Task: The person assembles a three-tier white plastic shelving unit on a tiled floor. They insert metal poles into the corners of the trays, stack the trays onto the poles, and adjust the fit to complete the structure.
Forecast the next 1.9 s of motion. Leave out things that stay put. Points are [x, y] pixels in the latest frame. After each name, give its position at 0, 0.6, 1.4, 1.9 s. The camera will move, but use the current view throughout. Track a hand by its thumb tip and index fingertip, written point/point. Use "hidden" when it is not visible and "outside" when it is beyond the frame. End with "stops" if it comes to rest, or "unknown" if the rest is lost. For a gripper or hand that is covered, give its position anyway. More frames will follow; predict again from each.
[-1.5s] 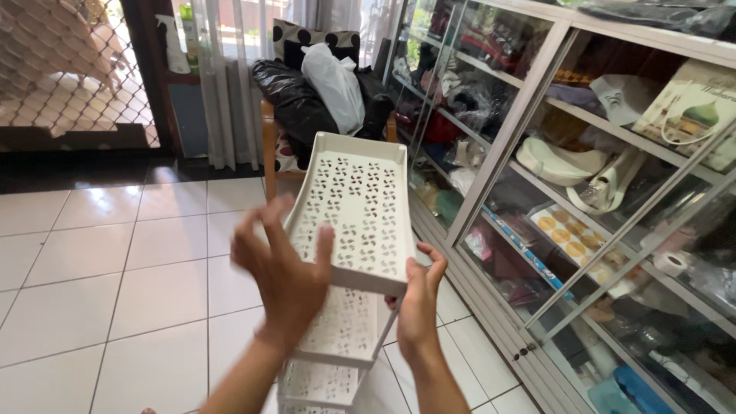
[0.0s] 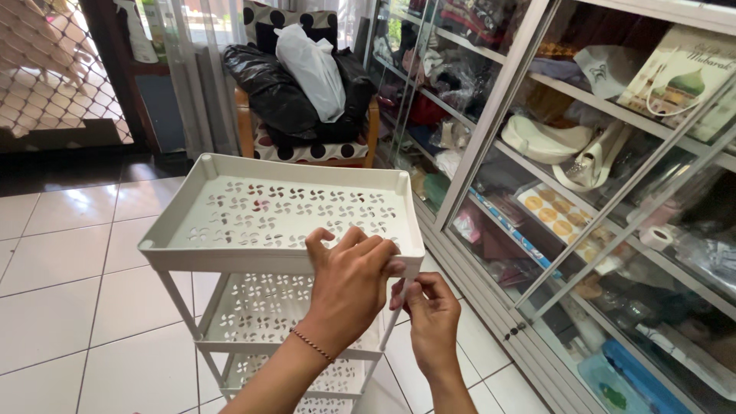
left hand: [397, 262]/[390, 268] [300, 209]/[282, 192] [192, 207]/[189, 210] [207, 162]/[180, 172]
right hand: [411, 282]/[403, 283] [455, 227]/[436, 225] [422, 251]/[415, 238] [406, 179]/[424, 182]

